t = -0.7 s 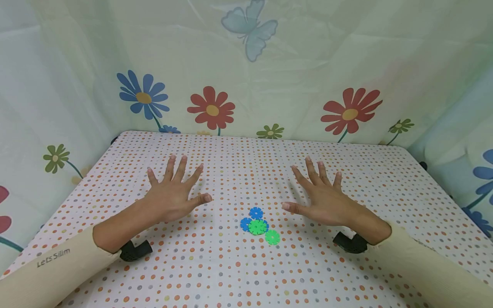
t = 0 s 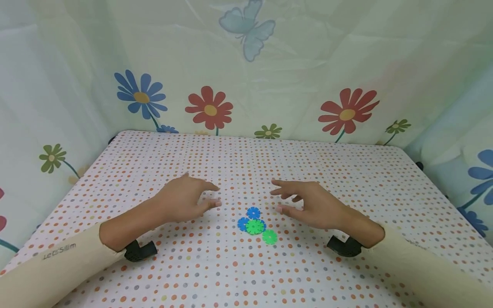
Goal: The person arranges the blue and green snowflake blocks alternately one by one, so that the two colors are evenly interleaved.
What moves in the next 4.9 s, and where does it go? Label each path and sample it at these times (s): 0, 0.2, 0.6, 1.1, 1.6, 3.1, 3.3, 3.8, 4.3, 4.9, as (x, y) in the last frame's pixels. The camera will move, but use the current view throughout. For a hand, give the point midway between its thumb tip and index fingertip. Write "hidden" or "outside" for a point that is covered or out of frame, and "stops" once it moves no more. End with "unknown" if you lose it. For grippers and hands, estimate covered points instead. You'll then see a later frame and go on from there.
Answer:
blue snowflake block: (243, 224) (243, 224) (243, 224) (244, 223) (243, 224) (237, 222) (237, 219) (231, 199) (224, 193) (221, 191)
left hand: (230, 196) (241, 210) (253, 223) (255, 225) (254, 226) (251, 226) (251, 222) (246, 201) (238, 195) (235, 192)
right hand: (285, 199) (278, 212) (273, 224) (274, 225) (274, 224) (275, 226) (274, 226) (270, 226) (261, 228) (261, 228)

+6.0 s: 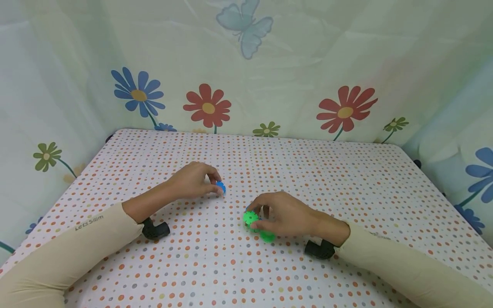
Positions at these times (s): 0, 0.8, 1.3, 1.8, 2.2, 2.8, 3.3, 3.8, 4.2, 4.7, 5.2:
green snowflake block: (250, 219) (243, 173) (235, 176) (233, 177) stops
left hand: (232, 188) (231, 178) (229, 177) (229, 177) (230, 177) (230, 177) (230, 178) (231, 179) (230, 179) (231, 178) (238, 174)
right hand: (260, 219) (252, 174) (245, 175) (244, 177) (242, 177) (243, 179) (243, 179) (243, 179) (243, 179) (243, 176) (248, 188)

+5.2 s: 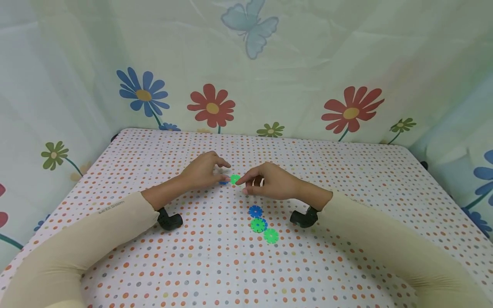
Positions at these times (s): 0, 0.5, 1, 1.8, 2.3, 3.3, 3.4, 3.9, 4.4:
blue snowflake block: (256, 211) (256, 211) (255, 210) (255, 211) (257, 210) (255, 211) (254, 212) (253, 195) (249, 180)
right hand: (252, 189) (267, 201) (265, 210) (267, 211) (269, 211) (266, 212) (266, 211) (264, 194) (261, 178)

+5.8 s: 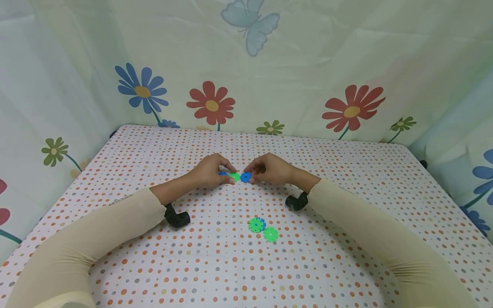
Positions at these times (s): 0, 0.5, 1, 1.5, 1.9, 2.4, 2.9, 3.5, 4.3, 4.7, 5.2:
left hand: (246, 177) (246, 178) (246, 178) (246, 177) (246, 177) (246, 177) (246, 177) (246, 177) (256, 177) stops
right hand: (258, 177) (258, 177) (258, 177) (259, 177) (258, 178) (258, 178) (258, 177) (261, 196) (265, 228) stops

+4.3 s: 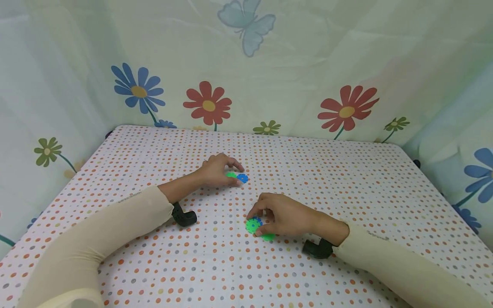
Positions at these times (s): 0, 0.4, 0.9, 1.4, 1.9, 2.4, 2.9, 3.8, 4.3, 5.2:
green snowflake block: (253, 226) (251, 225) (250, 222) (253, 209) (258, 192) (257, 182) (254, 176) stops
right hand: (262, 228) (259, 227) (260, 225) (263, 211) (267, 193) (267, 181) (263, 176) stops

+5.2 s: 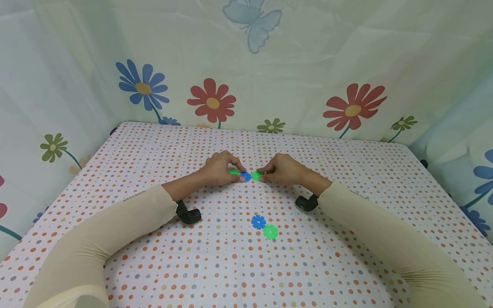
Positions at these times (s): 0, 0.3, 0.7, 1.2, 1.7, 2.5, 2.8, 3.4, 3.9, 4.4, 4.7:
left hand: (255, 176) (256, 176) (256, 176) (257, 175) (267, 173) stops
right hand: (269, 176) (269, 176) (270, 176) (279, 198) (281, 224) (277, 224) (274, 221) (266, 225) stops

